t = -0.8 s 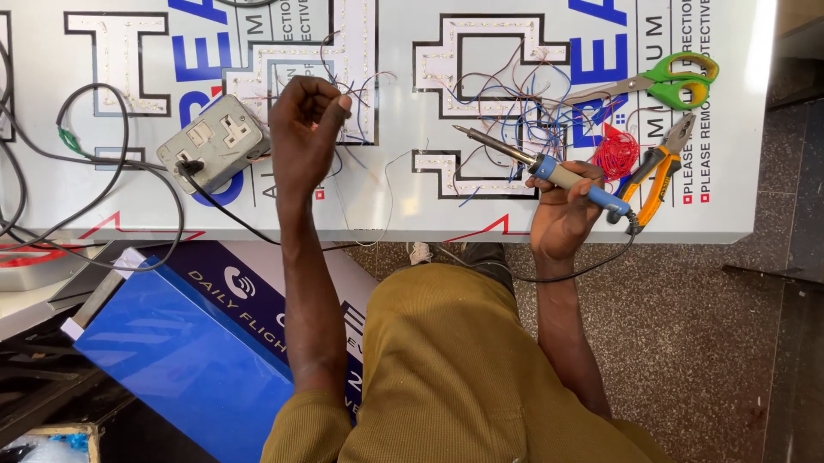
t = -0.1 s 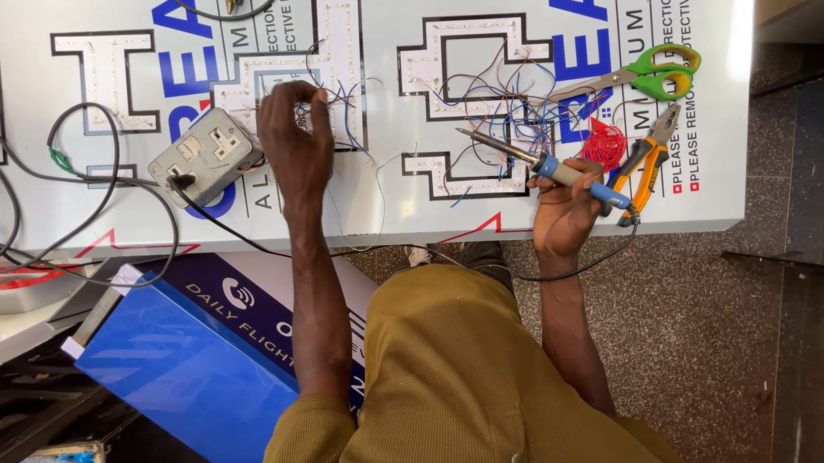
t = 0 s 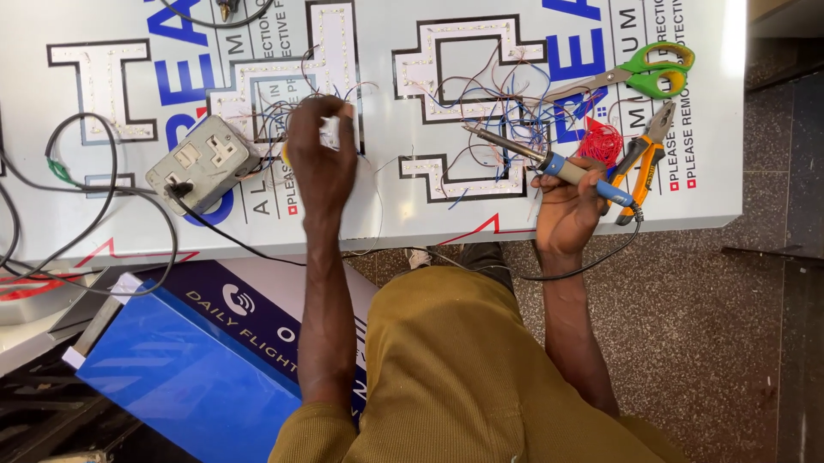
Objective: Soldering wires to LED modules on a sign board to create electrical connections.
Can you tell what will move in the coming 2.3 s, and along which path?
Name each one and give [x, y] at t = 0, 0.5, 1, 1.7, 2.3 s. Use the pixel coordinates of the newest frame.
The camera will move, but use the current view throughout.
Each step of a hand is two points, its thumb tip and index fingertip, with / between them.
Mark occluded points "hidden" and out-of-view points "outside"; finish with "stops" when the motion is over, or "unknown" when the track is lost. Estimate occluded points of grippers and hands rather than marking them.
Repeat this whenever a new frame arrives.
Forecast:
blue-handled soldering iron: [554, 163] [587, 167] [583, 162] [564, 158] [515, 168]
short thin blue wire: hidden [480, 97] [435, 119] [387, 124] [397, 144]
left hand: [346, 108]/[341, 102] [451, 108]/[467, 91] [408, 122]/[412, 111] [395, 132]/[402, 125] [393, 149]/[399, 145]
right hand: [602, 175]/[575, 161] [636, 187]/[610, 170] [632, 179]/[605, 162] [613, 173]/[585, 156] [560, 173]/[541, 164]

